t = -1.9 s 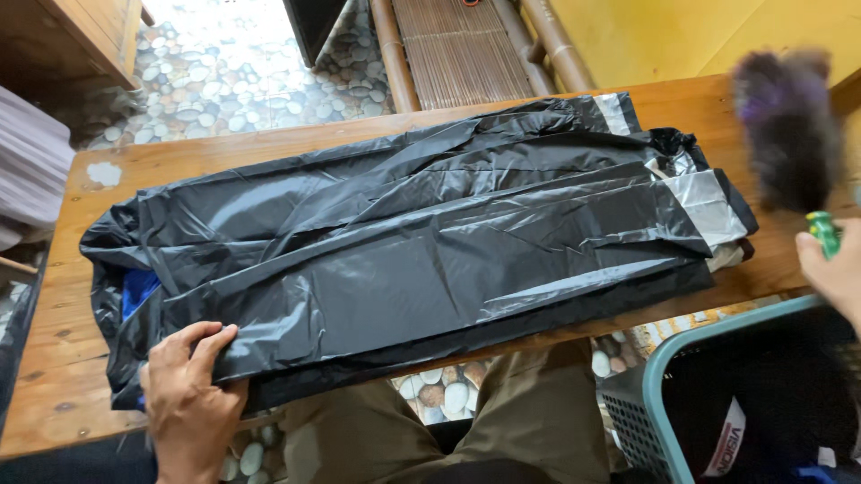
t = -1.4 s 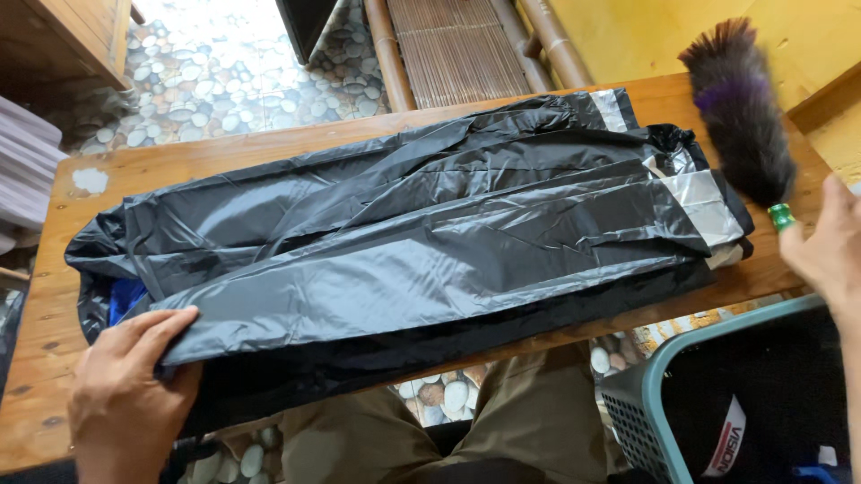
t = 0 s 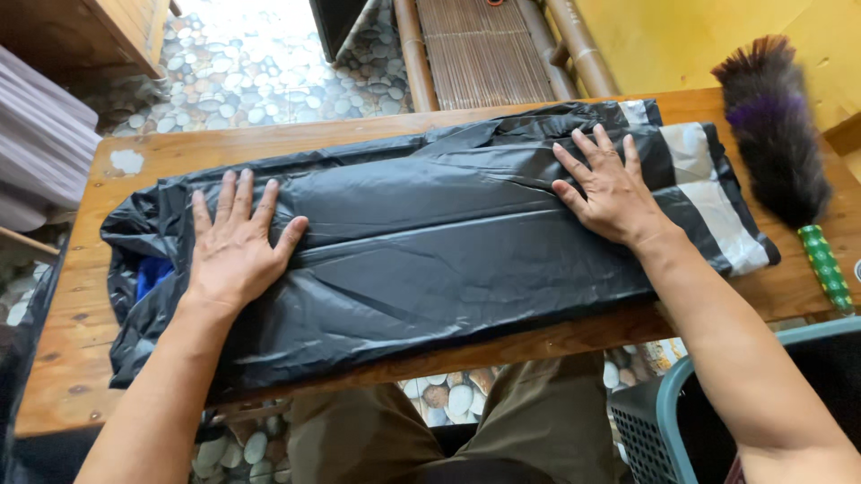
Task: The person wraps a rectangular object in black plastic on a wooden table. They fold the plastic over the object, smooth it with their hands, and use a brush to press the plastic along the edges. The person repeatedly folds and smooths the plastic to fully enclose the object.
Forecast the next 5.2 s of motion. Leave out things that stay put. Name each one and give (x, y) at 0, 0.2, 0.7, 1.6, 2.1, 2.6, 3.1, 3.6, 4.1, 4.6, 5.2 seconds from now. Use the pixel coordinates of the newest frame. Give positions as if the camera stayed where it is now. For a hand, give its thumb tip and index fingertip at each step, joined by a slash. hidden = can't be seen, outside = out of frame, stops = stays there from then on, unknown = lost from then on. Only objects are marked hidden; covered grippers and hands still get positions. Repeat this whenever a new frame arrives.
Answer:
black plastic rain garment with silver stripe: (430, 242) (422, 241) (429, 243) (416, 243) (388, 233) (371, 224) (397, 222) (399, 217) (422, 191) (427, 201) (426, 204)
left hand: (306, 227)/(274, 195) (305, 229)/(275, 200) (267, 238)/(232, 201) (244, 232)/(220, 197) (186, 278)/(210, 252) outside/(150, 274) (152, 345)/(121, 263) (156, 280)/(165, 273) (179, 243)/(180, 248) (177, 233)/(119, 215) (280, 214)/(260, 183)
right hand: (556, 192)/(556, 157) (561, 194)/(563, 162) (590, 180)/(588, 153) (530, 326)/(468, 285) (556, 277)/(481, 264) (554, 224)/(536, 214) (555, 197)/(536, 197) (531, 199)/(524, 210) (536, 151)/(574, 133) (527, 169)/(552, 150) (555, 152)/(588, 146)

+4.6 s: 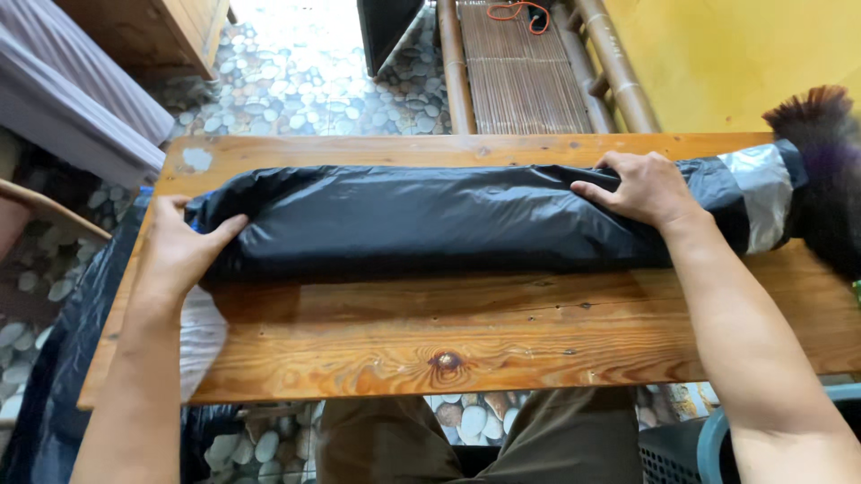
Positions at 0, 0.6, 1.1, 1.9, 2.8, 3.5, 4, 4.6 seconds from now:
black plastic rain garment with silver stripe: (478, 218) (474, 220) (473, 221) (482, 227) (476, 226) (462, 221) (487, 211) (450, 224)
feather duster with green handle: (837, 202) (837, 202) (837, 202) (837, 202) (850, 219) (670, 266) (463, 311) (542, 322)
left hand: (242, 227)/(193, 205) (337, 217)/(318, 186) (331, 216)/(303, 186) (328, 221)/(294, 192) (332, 221)/(295, 193) (329, 218)/(295, 190) (300, 204)/(281, 183) (303, 202)/(285, 184)
right hand: (576, 195)/(601, 179) (605, 180)/(638, 177) (654, 175)/(661, 179) (704, 176)/(711, 170) (850, 286)/outside (671, 328)/(675, 321) (520, 385)/(508, 364) (611, 415)/(601, 392)

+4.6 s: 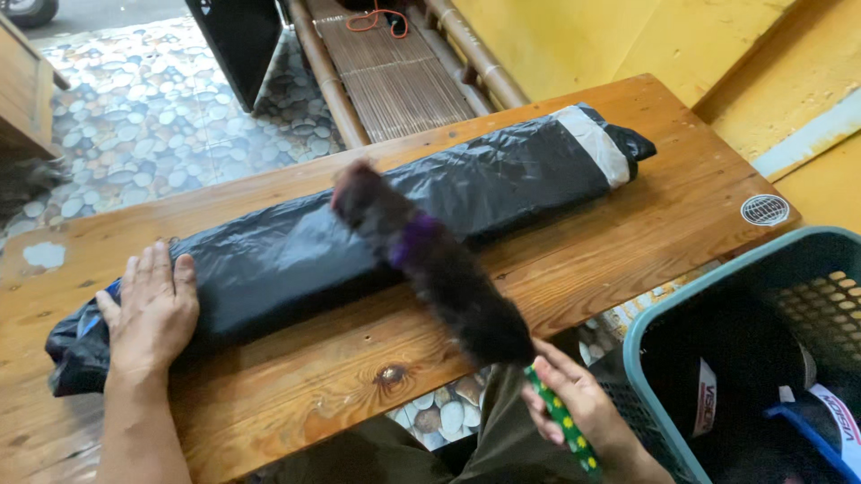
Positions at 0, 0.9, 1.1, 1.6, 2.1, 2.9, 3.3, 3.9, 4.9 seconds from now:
black plastic rain garment with silver stripe: (357, 242) (392, 220) (380, 223) (356, 242) (366, 236) (389, 233) (389, 226) (403, 221) (396, 228)
feather duster with green handle: (465, 307) (345, 336) (323, 348) (681, 200) (673, 139) (675, 141) (675, 141) hidden hidden
left hand: (188, 266)/(163, 253) outside/(64, 265) (32, 285)/(85, 260) (185, 281)/(147, 270) (181, 282)/(136, 258) (352, 222)/(313, 203) (422, 200)/(390, 165) (439, 213)/(404, 178) (181, 293)/(128, 273)
right hand: (547, 367)/(534, 350) (406, 407)/(390, 386) (392, 416)/(382, 399) (694, 240)/(696, 256) (683, 197)/(701, 183) (546, 168)/(552, 146) (547, 168)/(554, 144) (467, 188)/(463, 148) (459, 204)/(455, 172)

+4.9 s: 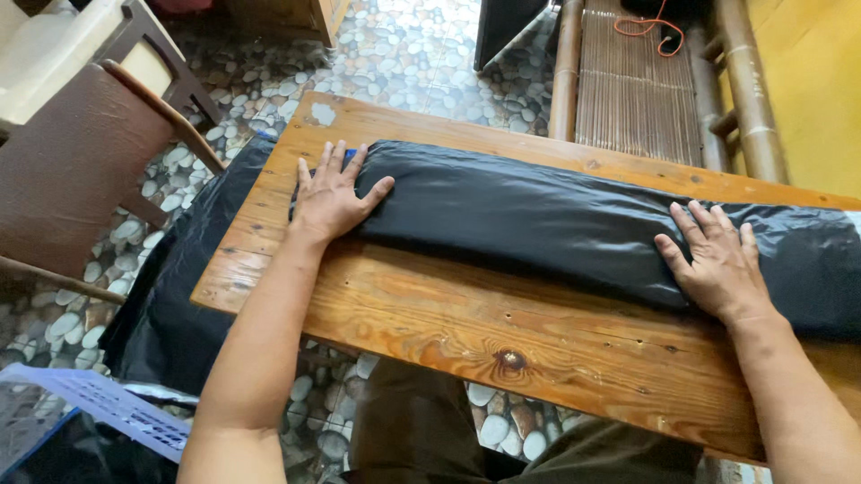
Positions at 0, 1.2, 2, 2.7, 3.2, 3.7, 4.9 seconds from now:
black plastic rain garment with silver stripe: (585, 235) (562, 224) (572, 225) (594, 231) (591, 226) (593, 228) (639, 238)
left hand: (394, 188)/(366, 154) (396, 186)/(370, 154) (318, 198)/(279, 195) (372, 188)/(328, 188) (383, 195)/(355, 201) (397, 195)/(367, 178) (404, 230)/(428, 189)
right hand: (661, 249)/(675, 216) (412, 208)/(427, 177) (413, 208)/(428, 177) (414, 204)/(428, 177) (401, 211)/(422, 177) (401, 214)/(411, 183) (502, 155)/(492, 142)

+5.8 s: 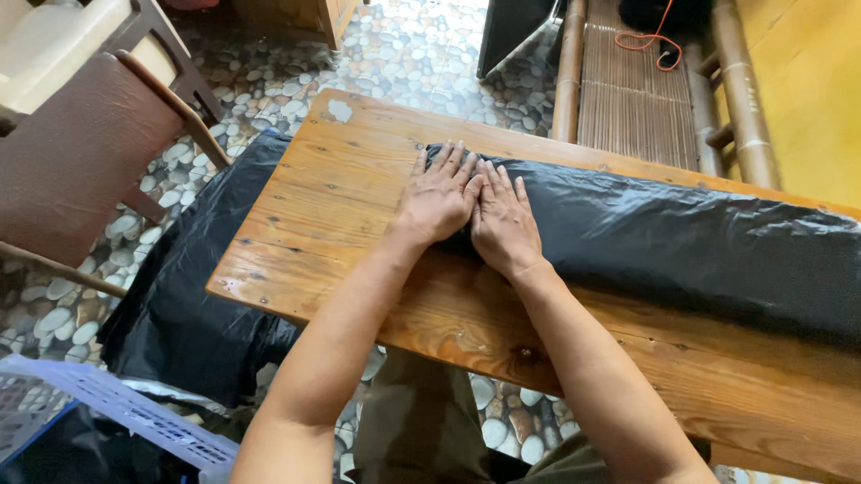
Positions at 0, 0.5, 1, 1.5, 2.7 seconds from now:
left hand: (486, 189)/(475, 166) (485, 206)/(469, 171) (484, 203)/(469, 172) (483, 205)/(468, 173) (458, 210)/(424, 196)
right hand: (473, 210)/(478, 177) (495, 154)/(502, 128) (496, 173)/(501, 160) (485, 209)/(484, 175) (478, 214)/(484, 195)

